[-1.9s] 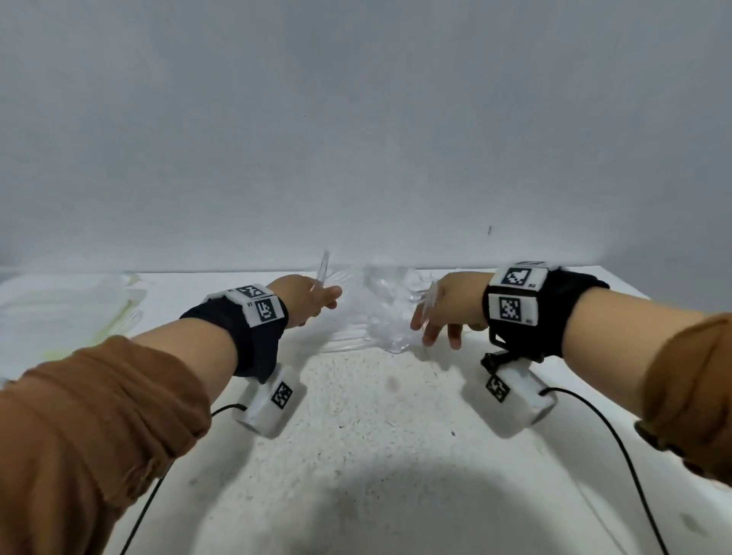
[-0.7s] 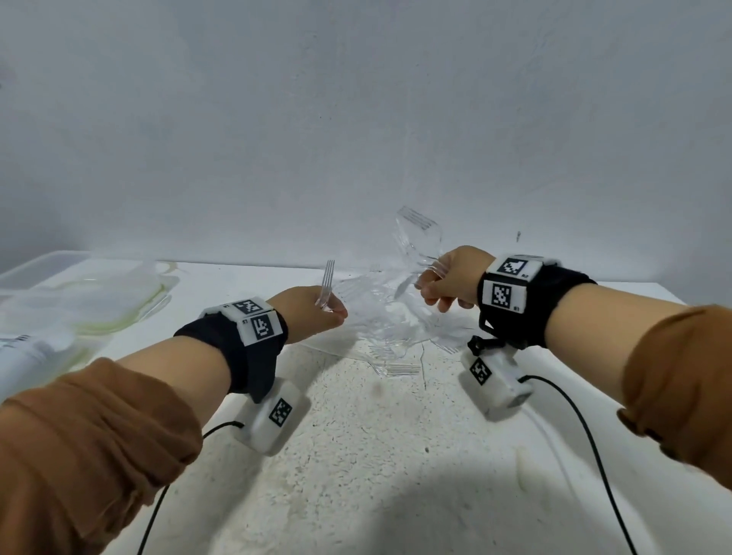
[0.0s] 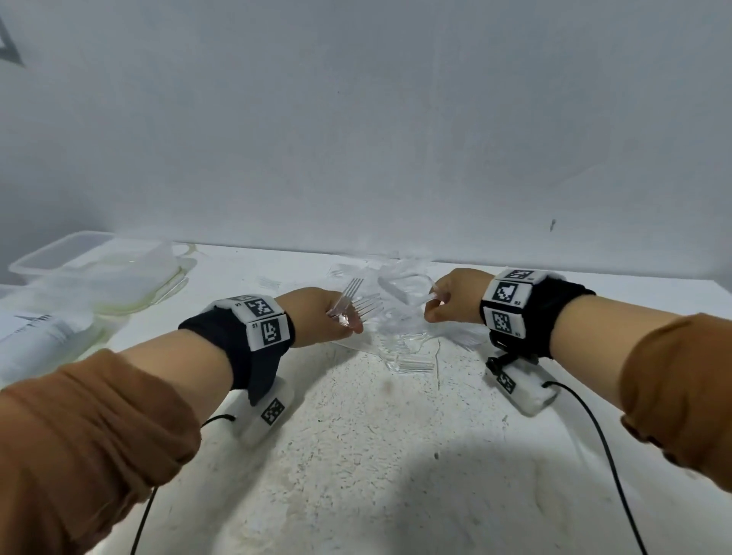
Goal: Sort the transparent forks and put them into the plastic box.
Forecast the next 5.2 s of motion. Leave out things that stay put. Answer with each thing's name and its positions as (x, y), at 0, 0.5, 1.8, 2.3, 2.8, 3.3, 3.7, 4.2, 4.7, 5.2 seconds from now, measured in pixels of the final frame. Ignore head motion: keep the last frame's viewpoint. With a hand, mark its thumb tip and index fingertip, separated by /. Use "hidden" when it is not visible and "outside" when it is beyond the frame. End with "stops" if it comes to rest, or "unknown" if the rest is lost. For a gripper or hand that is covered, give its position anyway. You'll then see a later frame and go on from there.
bunch of transparent plastic forks: (343, 309) (364, 337) (412, 263) (439, 295) (460, 307) (434, 218) (407, 203) (375, 197) (388, 199) (430, 230)
bunch of transparent plastic forks: (421, 293) (423, 310) (451, 287) (484, 299) (523, 267) (528, 233) (504, 219) (459, 237) (448, 270) (492, 262)
left hand: (355, 326)/(366, 329) (364, 355)/(372, 363) (415, 281)/(428, 287) (429, 302)/(435, 308) (459, 312)/(441, 309) (457, 236)/(456, 240) (430, 206)/(430, 212) (391, 200)/(397, 214) (405, 211)/(398, 220) (442, 243)/(437, 254)
right hand: (431, 318)/(445, 315) (452, 336)/(445, 336) (452, 312)/(458, 305) (492, 320)/(493, 312) (524, 296)/(512, 290) (515, 253)/(499, 243) (482, 240)/(485, 236) (457, 253)/(458, 266) (454, 294)/(463, 286) (494, 286)/(503, 285)

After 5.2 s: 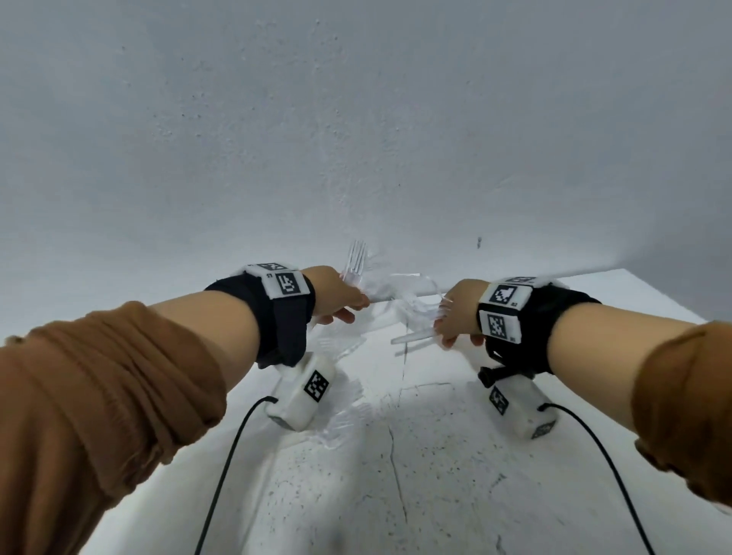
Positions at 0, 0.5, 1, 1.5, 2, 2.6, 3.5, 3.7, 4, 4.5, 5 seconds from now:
bunch of transparent plastic forks: (349, 278) (396, 305) (404, 293) (344, 257) (189, 264) (174, 270) (196, 276) (199, 285) (233, 298) (272, 305) (305, 326)
bunch of transparent plastic forks: (429, 306) (465, 276) (490, 266) (469, 252) (314, 266) (267, 298) (276, 307) (278, 309) (291, 318) (325, 291) (362, 261)
left hand: (367, 293)/(364, 304) (397, 329)/(387, 333) (421, 329)/(398, 341) (360, 288)/(363, 281) (217, 278)/(225, 277) (199, 267)/(200, 288) (218, 276)/(220, 295) (223, 286)/(216, 307) (238, 314)/(229, 312) (266, 324)/(263, 324) (290, 339)/(284, 338)
right hand: (437, 334)/(448, 332) (462, 306)/(467, 309) (487, 294)/(485, 306) (458, 278)/(467, 284) (316, 300)/(331, 294) (288, 298)/(294, 301) unknown

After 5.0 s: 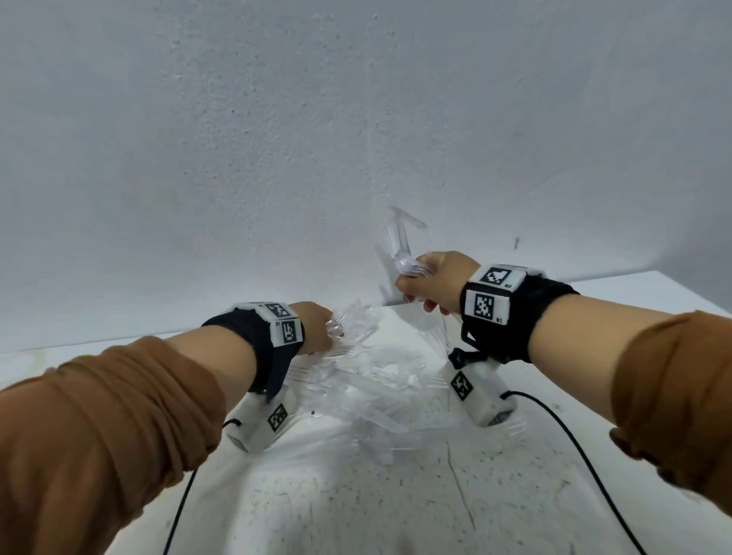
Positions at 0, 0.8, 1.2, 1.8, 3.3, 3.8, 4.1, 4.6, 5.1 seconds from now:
bunch of transparent plastic forks: (343, 327) (307, 292) (293, 308) (418, 378) (274, 324) (150, 292) (175, 287) (196, 295) (164, 271)
bunch of transparent plastic forks: (408, 261) (404, 234) (429, 287) (538, 318) (432, 279) (292, 296) (283, 313) (290, 320) (288, 277)
left hand: (329, 340)/(322, 339) (312, 314)/(300, 338) (317, 313)/(320, 353) (433, 400)/(404, 432) (313, 319)/(318, 350) (186, 281)/(193, 298) (202, 280)/(204, 296) (221, 291)/(222, 307) (197, 260)/(200, 271)
right hand: (401, 279)/(404, 289) (405, 265)/(388, 260) (415, 322)/(435, 316) (525, 354)/(518, 356) (415, 325)/(450, 309) (298, 314)/(315, 306) (295, 331)/(293, 322) (313, 333)/(311, 330) (302, 298)/(306, 301)

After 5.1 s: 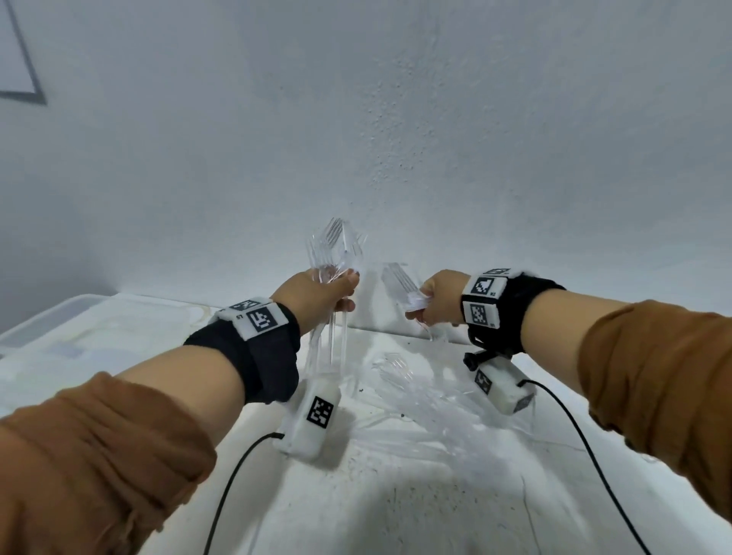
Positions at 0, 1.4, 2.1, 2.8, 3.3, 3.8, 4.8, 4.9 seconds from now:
bunch of transparent plastic forks: (331, 270) (230, 396) (114, 418) (139, 425) (189, 430) (160, 430) (170, 398) (168, 396)
bunch of transparent plastic forks: (411, 296) (348, 383) (234, 414) (290, 423) (339, 417) (328, 411) (305, 403) (302, 400)
left hand: (356, 267)/(351, 277) (281, 402)/(274, 403) (164, 417)/(164, 424) (174, 434)/(203, 415) (248, 451)/(261, 422) (204, 461)/(248, 412) (207, 385)/(223, 398) (206, 380)/(220, 397)
right hand: (417, 316)/(421, 319) (273, 430)/(310, 404) (164, 439)/(207, 443) (228, 459)/(259, 448) (267, 445)/(292, 443) (258, 444)/(287, 439) (242, 430)/(257, 429) (241, 428)/(260, 424)

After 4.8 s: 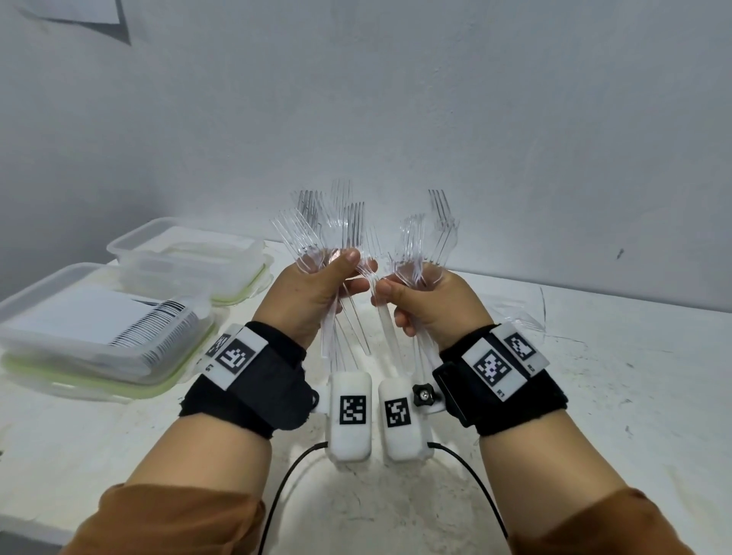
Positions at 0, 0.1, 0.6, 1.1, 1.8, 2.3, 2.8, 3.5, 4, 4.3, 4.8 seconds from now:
bunch of transparent plastic forks: (419, 263) (416, 262) (411, 262) (403, 261) (427, 253) (415, 249) (420, 254) (411, 259) (417, 258) (421, 256) (414, 260)
left hand: (356, 245)/(365, 256) (355, 243)/(362, 256) (359, 243)/(361, 257) (360, 243)/(362, 251) (358, 242)/(363, 247) (361, 244)/(367, 249) (361, 246)/(368, 255) (363, 247)/(362, 269) (367, 241)/(371, 271) (363, 242)/(369, 264) (376, 249)/(371, 266)
right hand: (373, 282)/(382, 283) (372, 281)/(383, 280) (370, 272)/(373, 268) (363, 274)/(370, 269) (384, 264)/(395, 268) (397, 268)/(389, 267) (384, 270)/(383, 258) (369, 276)/(367, 267) (381, 268)/(379, 264) (379, 268)/(382, 254) (374, 277)/(373, 272)

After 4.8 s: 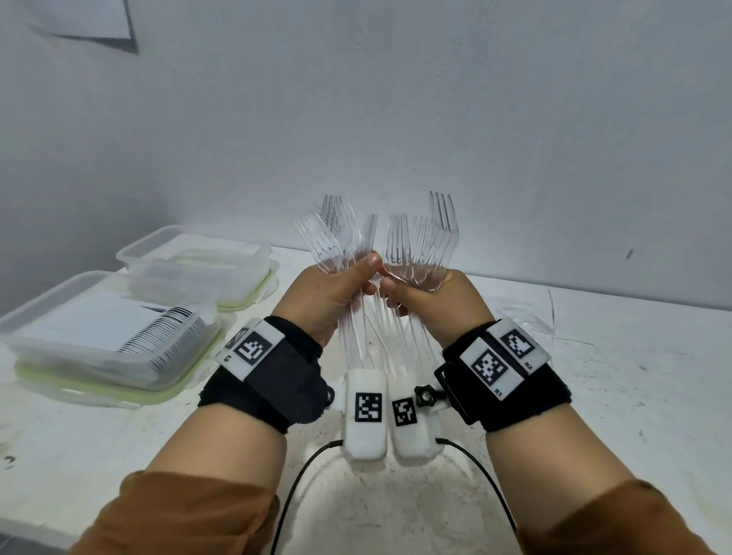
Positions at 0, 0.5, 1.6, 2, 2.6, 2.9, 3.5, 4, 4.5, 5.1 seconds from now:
bunch of transparent plastic forks: (344, 256) (339, 251) (343, 252) (343, 252) (344, 248) (345, 247) (345, 245) (334, 243) stops
bunch of transparent plastic forks: (419, 263) (429, 258) (441, 257) (432, 249) (423, 248) (422, 245) (426, 244) (441, 235) (438, 237) (415, 241)
left hand: (380, 253)/(375, 270) (369, 247)/(378, 257) (377, 253)/(377, 253) (377, 252)/(378, 251) (378, 246)/(379, 248) (379, 245)/(379, 251) (379, 243)/(377, 247) (368, 240)/(367, 241) (371, 244)/(369, 242) (376, 246)/(367, 245)
right hand: (378, 281)/(377, 276) (399, 266)/(401, 281) (400, 266)/(397, 252) (408, 257)/(408, 252) (396, 262)/(389, 250) (390, 259)/(402, 246) (391, 260)/(394, 259) (418, 246)/(406, 238) (408, 253)/(401, 236) (390, 259)/(382, 268)

